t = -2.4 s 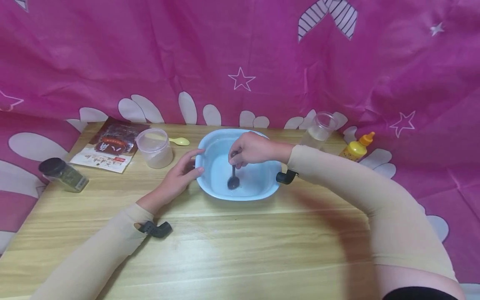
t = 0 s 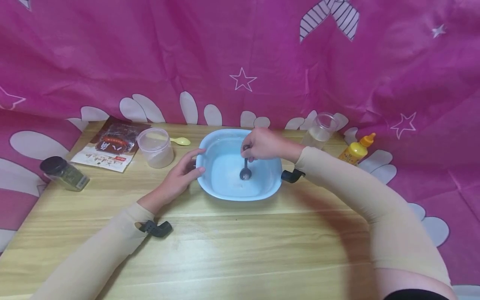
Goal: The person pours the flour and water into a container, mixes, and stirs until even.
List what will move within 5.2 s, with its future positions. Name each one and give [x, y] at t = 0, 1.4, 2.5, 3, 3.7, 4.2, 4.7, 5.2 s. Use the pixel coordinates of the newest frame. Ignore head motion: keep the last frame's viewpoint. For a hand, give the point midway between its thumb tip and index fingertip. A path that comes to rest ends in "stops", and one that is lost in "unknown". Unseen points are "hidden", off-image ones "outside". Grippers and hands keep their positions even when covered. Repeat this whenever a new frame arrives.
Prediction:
dark spoon: [246, 167] [240, 180] [233, 165] [241, 169] [238, 166] [246, 167] [238, 153] [239, 176]
right hand: [237, 156] [230, 167] [228, 153] [233, 155] [232, 153] [237, 153] [232, 144] [230, 161]

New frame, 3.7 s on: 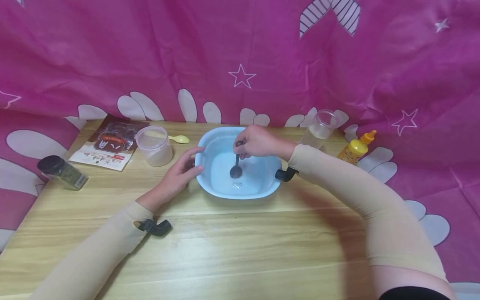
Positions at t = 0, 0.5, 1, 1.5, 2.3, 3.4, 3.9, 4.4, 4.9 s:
dark spoon: [237, 164] [245, 165] [237, 151] [238, 174] [251, 154] [243, 153] [232, 161] [240, 170] [233, 154]
right hand: [231, 151] [236, 151] [232, 142] [229, 160] [240, 146] [235, 146] [227, 150] [231, 157] [226, 143]

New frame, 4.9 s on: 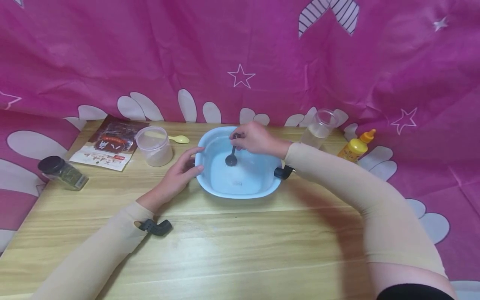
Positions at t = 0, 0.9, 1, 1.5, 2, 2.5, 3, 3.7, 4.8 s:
dark spoon: [233, 154] [224, 173] [221, 167] [244, 152] [226, 173] [237, 148] [247, 176] [228, 150] [227, 150]
right hand: [226, 143] [214, 161] [213, 154] [233, 142] [216, 159] [228, 142] [233, 165] [220, 145] [220, 145]

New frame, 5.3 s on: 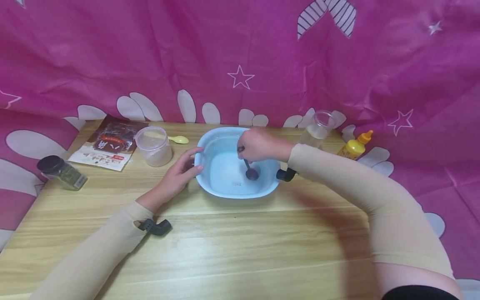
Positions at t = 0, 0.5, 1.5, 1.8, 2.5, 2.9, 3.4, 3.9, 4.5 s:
dark spoon: [249, 168] [226, 155] [242, 158] [233, 161] [223, 170] [247, 164] [228, 165] [239, 154] [248, 156]
right hand: [233, 157] [221, 147] [232, 150] [226, 151] [219, 161] [237, 152] [224, 155] [233, 143] [240, 143]

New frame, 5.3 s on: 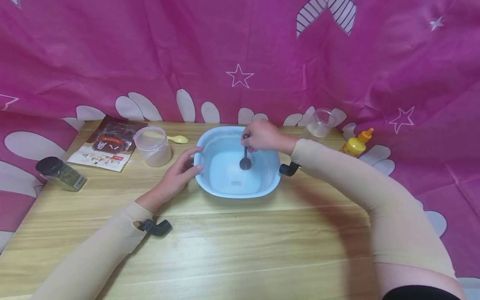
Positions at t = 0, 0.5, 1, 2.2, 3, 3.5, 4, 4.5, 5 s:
dark spoon: [246, 157] [237, 164] [237, 152] [244, 174] [224, 158] [242, 174] [254, 157] [248, 143] [253, 142]
right hand: [236, 145] [231, 152] [232, 144] [236, 160] [219, 151] [235, 163] [245, 148] [243, 138] [248, 138]

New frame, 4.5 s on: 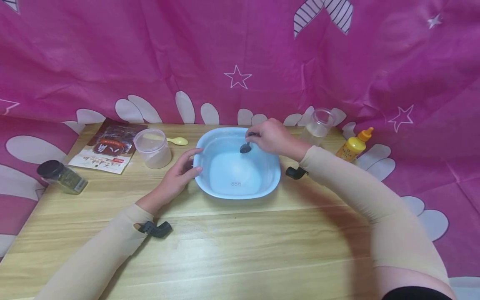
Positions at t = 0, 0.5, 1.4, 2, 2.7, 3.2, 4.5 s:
dark spoon: [247, 144] [252, 143] [268, 139] [279, 138] [295, 146] [300, 154] [296, 168]
right hand: [242, 139] [247, 139] [270, 137] [284, 135] [298, 143] [300, 152] [294, 181]

